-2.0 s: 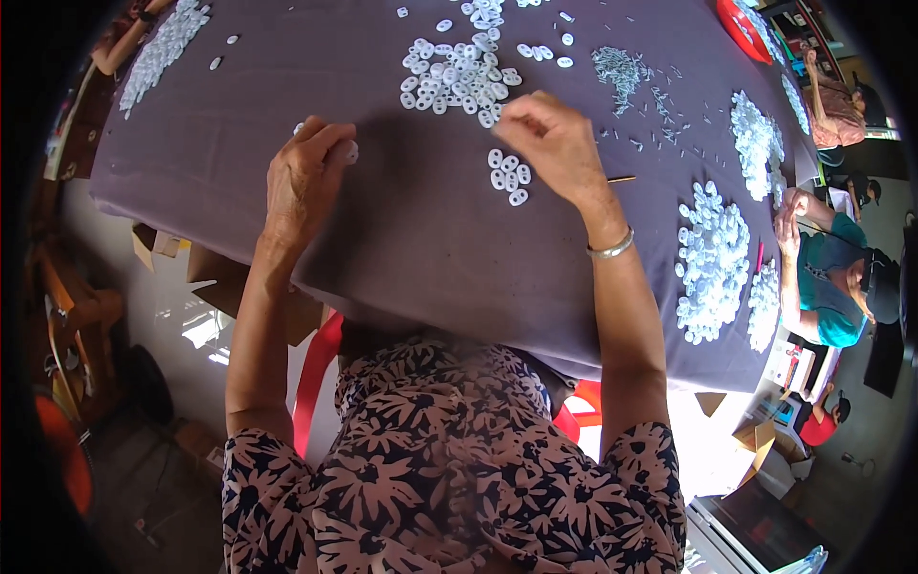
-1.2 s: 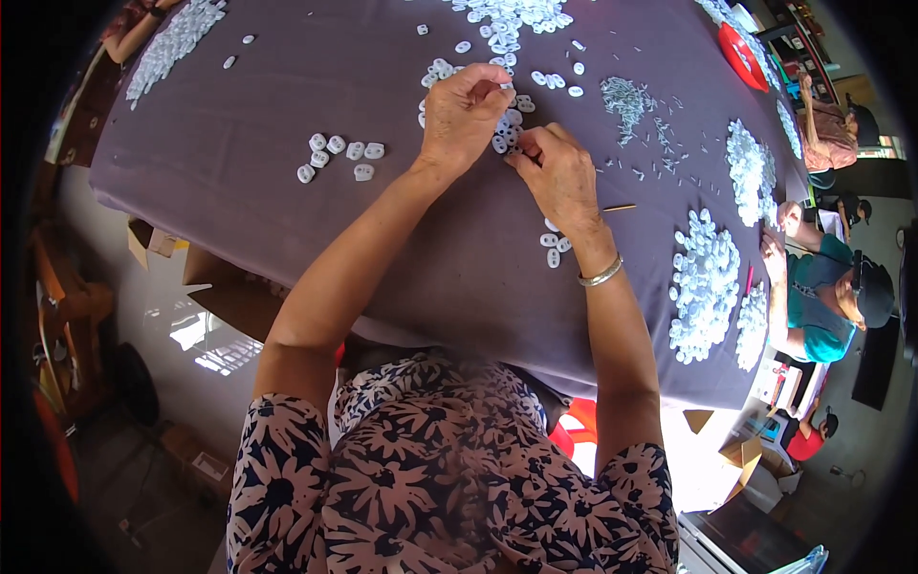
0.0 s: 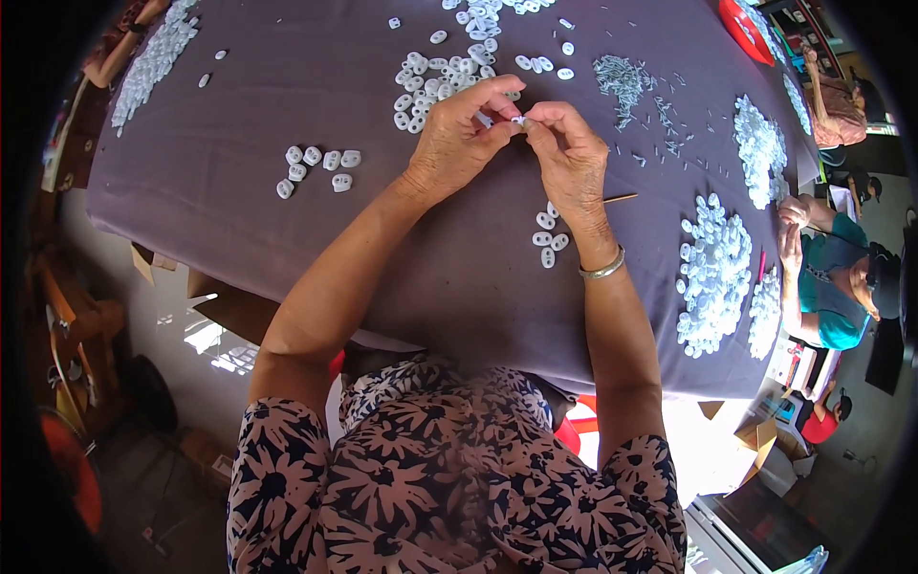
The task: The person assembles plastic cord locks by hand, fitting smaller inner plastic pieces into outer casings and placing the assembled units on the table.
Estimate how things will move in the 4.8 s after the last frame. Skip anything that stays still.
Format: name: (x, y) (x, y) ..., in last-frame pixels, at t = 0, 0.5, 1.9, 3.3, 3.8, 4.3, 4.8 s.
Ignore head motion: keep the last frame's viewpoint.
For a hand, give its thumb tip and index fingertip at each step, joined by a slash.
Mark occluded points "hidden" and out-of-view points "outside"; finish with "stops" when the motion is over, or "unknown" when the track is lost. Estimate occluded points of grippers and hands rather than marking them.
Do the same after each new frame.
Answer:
left hand: (512, 126)/(522, 88) (510, 124)/(518, 91) (516, 122)/(517, 85) (522, 132)/(522, 92) (523, 133)/(521, 90) (521, 128)/(498, 80) (521, 126)/(500, 82)
right hand: (532, 121)/(532, 112) (527, 121)/(526, 121) (590, 130)/(589, 132) (533, 115)/(530, 114) (531, 115)/(529, 116) stops

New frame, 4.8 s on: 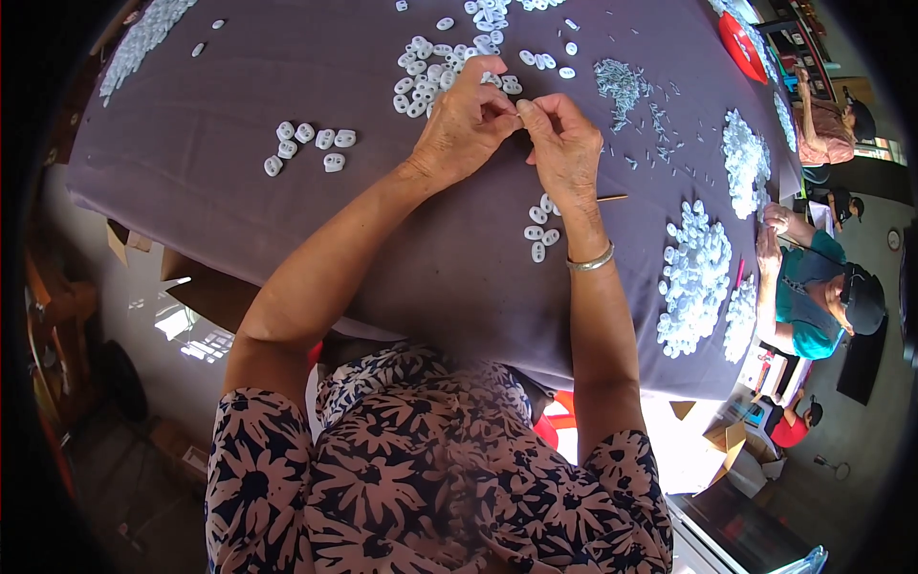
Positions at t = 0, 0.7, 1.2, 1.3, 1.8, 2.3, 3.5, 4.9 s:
small white plastic inner piece: (518, 118) (503, 87) (501, 95) (506, 96) (509, 101) (515, 105) (512, 124) (509, 121)
white oval cord lock casing: (546, 202) (546, 202) (544, 199) (550, 201) (554, 171) (542, 177) (523, 103) (511, 110)
left hand: (519, 120)/(502, 75) (497, 88)/(491, 56) (509, 94)/(508, 78) (504, 97)/(499, 63) (504, 100)/(497, 63) (508, 105)/(502, 67) (502, 123)/(503, 83) (504, 117)/(499, 75)
right hand: (525, 105)/(531, 114) (586, 173)/(586, 170) (552, 206)/(552, 191) (551, 205)/(554, 193) (555, 176)/(561, 167) (551, 177)/(558, 168) (529, 97)/(525, 92) (514, 111)/(514, 102)

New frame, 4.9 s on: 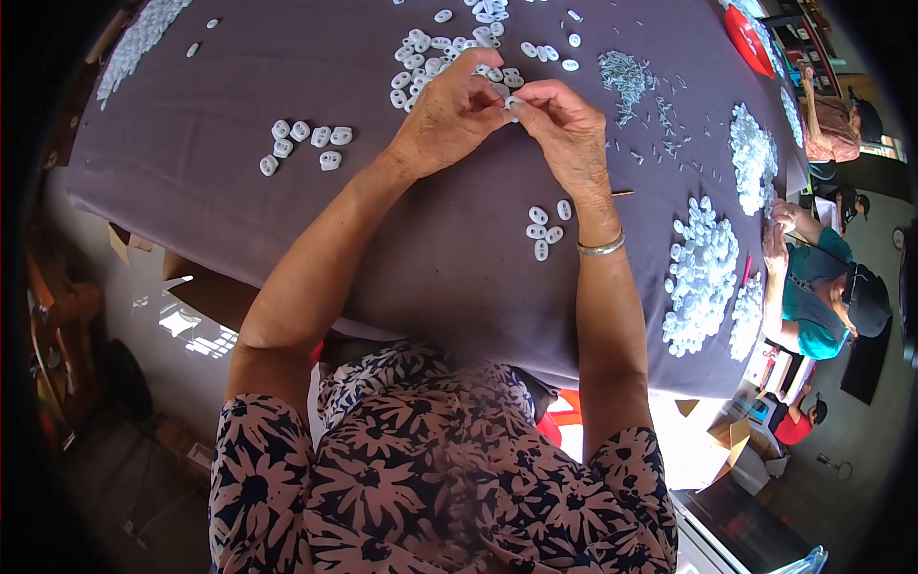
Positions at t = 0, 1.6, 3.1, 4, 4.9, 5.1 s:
small white plastic inner piece: (512, 115) (514, 135) hidden hidden hidden hidden
white oval cord lock casing: (514, 103) (514, 135) hidden hidden hidden hidden
small white plastic inner piece: hidden hidden hidden hidden (426, 40) (493, 75)
white oval cord lock casing: hidden hidden hidden (480, 107) (473, 137) (501, 140)
left hand: (507, 111)/(501, 68) (508, 117)/(530, 99) (310, 109)/(319, 82) (381, 19)/(385, 65) (422, 37)/(418, 35) (479, 81)/(492, 67)
right hand: (517, 105)/(517, 95) (489, 138)/(515, 135) (685, 126)/(661, 180) (482, 117)/(482, 97) (476, 136)/(483, 125) (503, 131)/(507, 126)

